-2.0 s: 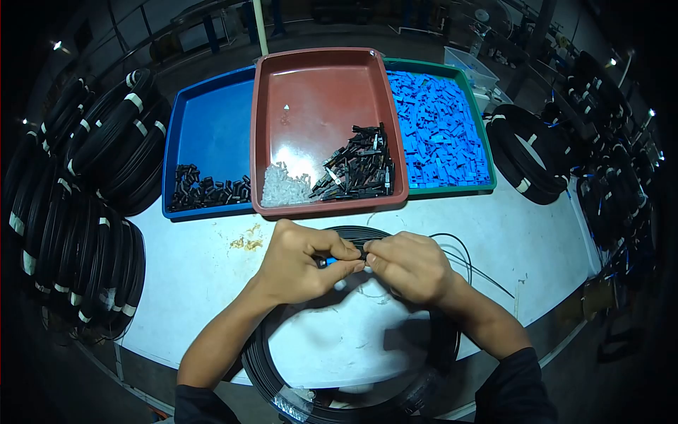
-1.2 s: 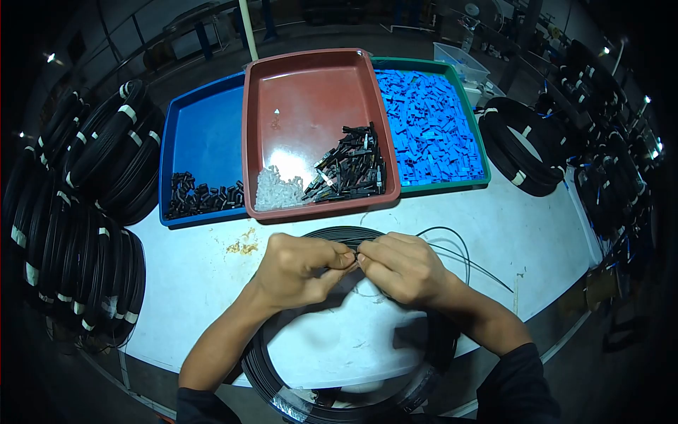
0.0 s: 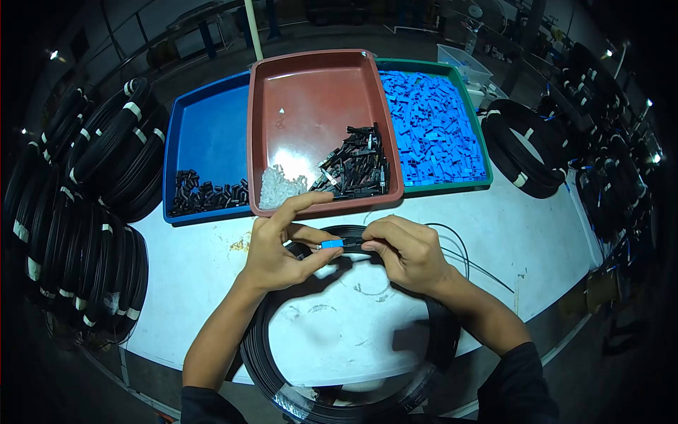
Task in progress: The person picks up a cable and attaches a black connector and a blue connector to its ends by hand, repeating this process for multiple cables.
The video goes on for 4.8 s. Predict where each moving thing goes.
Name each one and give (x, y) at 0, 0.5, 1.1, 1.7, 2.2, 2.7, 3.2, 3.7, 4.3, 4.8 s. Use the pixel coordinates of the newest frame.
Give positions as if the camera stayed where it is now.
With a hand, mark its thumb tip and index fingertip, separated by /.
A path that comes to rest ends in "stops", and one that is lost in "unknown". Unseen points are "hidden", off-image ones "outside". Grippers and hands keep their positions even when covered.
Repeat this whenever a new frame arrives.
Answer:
blue connector: (332, 244) hidden hidden hidden hidden hidden hidden (333, 248) (332, 248) (345, 228)
left hand: (337, 250)/(329, 198) (353, 257)/(357, 239) (343, 267)/(342, 262) (351, 258)/(351, 246) (340, 252)/(343, 246) (350, 256)/(352, 246) (345, 261)/(352, 253) (348, 256)/(340, 191) (348, 259)/(350, 198) (324, 420)/(323, 380)
right hand: (367, 246)/(369, 238) (369, 254)/(367, 243) (382, 251)/(374, 250) (380, 253)/(375, 248) (378, 249)/(373, 244) (370, 259)/(370, 251) (376, 253)/(369, 252) (377, 246)/(372, 246) (371, 247)/(368, 246) (380, 234)/(378, 223)

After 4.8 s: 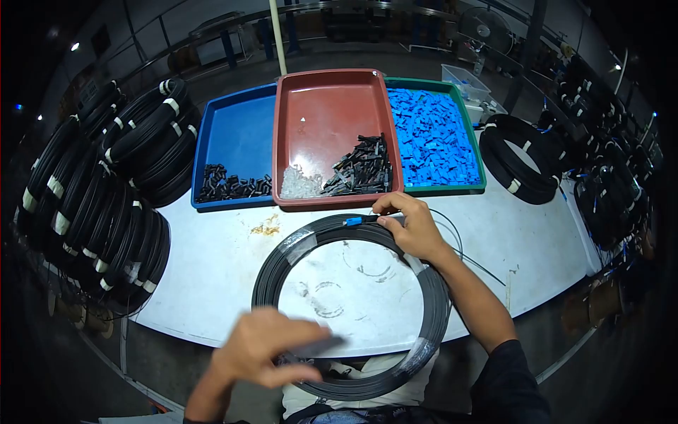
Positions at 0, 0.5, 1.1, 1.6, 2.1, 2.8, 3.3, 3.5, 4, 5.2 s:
coiled black cable: (352, 306) (349, 310) (389, 338) (390, 305) (364, 323) (361, 323) (356, 322) (362, 318) (349, 302) (319, 285)
blue connector: (353, 222) (347, 208) (366, 205) (397, 228) (451, 251) (521, 283) (520, 277) stops
left hand: (321, 373)/(325, 329) (345, 381)/(370, 380) outside outside/(239, 312) (300, 350)/(272, 310) (289, 337)/(255, 305) (291, 336)/(257, 307) (309, 357)/(263, 323) (286, 334)/(273, 305) (240, 184)/(242, 177)
right hand: (381, 221)/(379, 211) (377, 228)/(361, 210) (547, 251)/(546, 234) (485, 297)/(504, 249) (444, 305)/(459, 262) (441, 303)/(452, 257) (428, 220)/(436, 202) (402, 215)/(410, 205) (366, 198)/(364, 192) (343, 207)/(343, 206)

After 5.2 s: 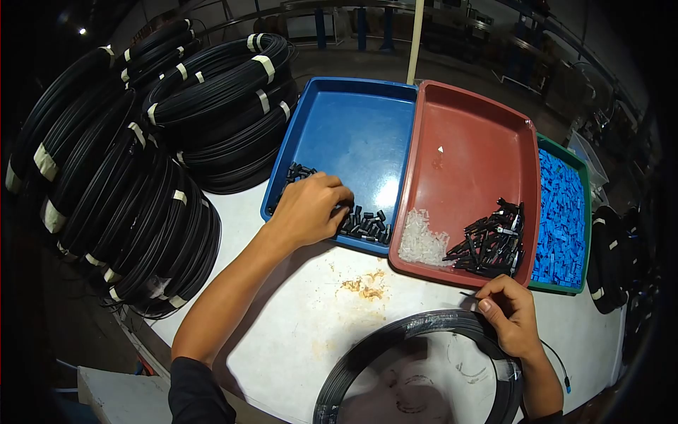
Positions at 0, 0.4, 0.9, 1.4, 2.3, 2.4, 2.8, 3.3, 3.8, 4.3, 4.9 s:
coiled black cable: (420, 387) (415, 383) (411, 379) (412, 379) (415, 390) (419, 397) (431, 404) (443, 413) (456, 411) stops
small black screw cap: hidden hidden hidden hidden (378, 201) (386, 205) (460, 271) (479, 308) (483, 324) (482, 333) (485, 331)
left hand: (341, 211)/(346, 202) (345, 211)/(350, 201) (352, 208)/(364, 202) (365, 209)/(377, 206) (372, 206)/(375, 198) (380, 210)/(383, 201) (460, 277)/(459, 263) (470, 312)/(472, 301) (474, 327)/(482, 315) (473, 339)/(481, 333) (481, 343)/(491, 328)
right hand: (480, 303)/(479, 300) (458, 302)/(461, 296) (457, 317)/(460, 312) (450, 321)/(452, 316) (459, 313)/(460, 306) (466, 316)/(465, 310) (503, 304)/(503, 301) (510, 313)/(512, 311) (503, 330)/(507, 325) stops

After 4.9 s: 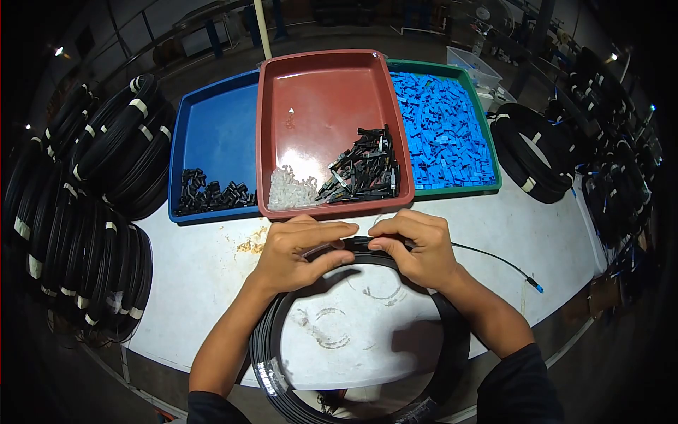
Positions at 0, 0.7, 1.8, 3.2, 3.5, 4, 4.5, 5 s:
black connector body: hidden hidden (323, 184) (347, 231) (342, 244) (339, 241) (344, 242) (344, 244)
left hand: (353, 257)/(354, 240) (349, 254)/(342, 248) (318, 183)/(319, 174) (354, 241)/(348, 227) (350, 247)/(352, 235) (348, 246)/(352, 229) (352, 252)/(361, 228) (351, 254)/(354, 233)
right hand: (372, 244)/(373, 235) (360, 257)/(359, 244) (369, 255)/(366, 248) (373, 252)/(371, 244) (370, 257)/(367, 248) (369, 256)/(364, 247) (368, 257)/(364, 248) (368, 262)/(364, 253)

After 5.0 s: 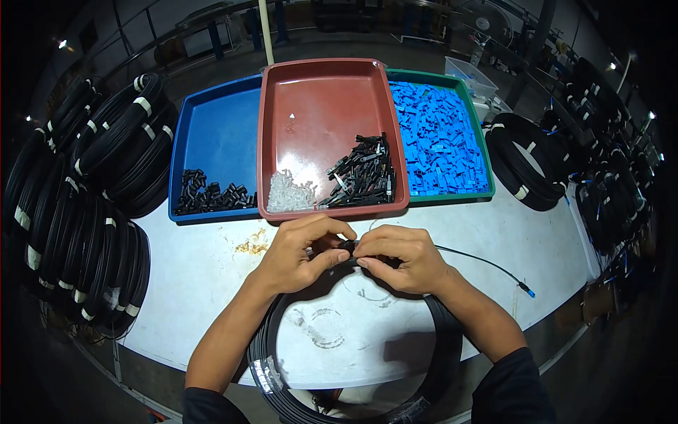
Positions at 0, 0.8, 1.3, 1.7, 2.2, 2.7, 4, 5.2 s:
black connector body: (341, 246) (335, 243) (342, 246) (343, 247) (346, 249) (350, 248) (352, 242) (357, 251)
left hand: (347, 255)/(351, 236) (344, 250)/(337, 233) (343, 252)/(342, 240) (342, 252)/(342, 240) (347, 255)/(347, 242) (350, 256)/(352, 240) (345, 249)/(343, 235) (356, 261)/(353, 252)
right hand: (364, 263)/(360, 255) (374, 244)/(370, 239) (369, 250)/(367, 243) (365, 254)/(365, 245) (366, 258)/(369, 250) (366, 255)/(367, 246) (373, 247)/(377, 237) (376, 258)/(372, 251)

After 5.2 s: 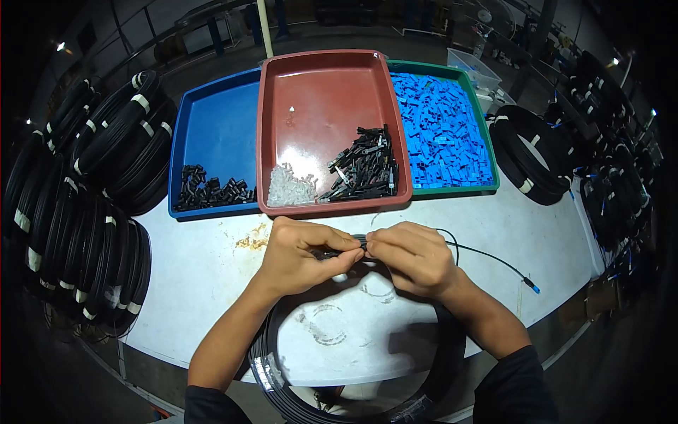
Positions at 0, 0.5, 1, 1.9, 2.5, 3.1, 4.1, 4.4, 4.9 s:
left hand: (358, 257)/(354, 247) (358, 263)/(358, 247) (355, 254)/(356, 243) (352, 256)/(355, 245) (356, 258)/(356, 252) (358, 262)/(358, 256) (343, 240)/(343, 214) (343, 242)/(342, 229) (339, 245)/(337, 249)
right hand: (377, 253)/(374, 246) (385, 255)/(376, 250) (370, 249)/(372, 242) (372, 252)/(376, 242) (380, 250)/(379, 244) (374, 253)/(371, 242) (379, 242)/(378, 230) (390, 248)/(365, 235) (388, 250)/(360, 241)

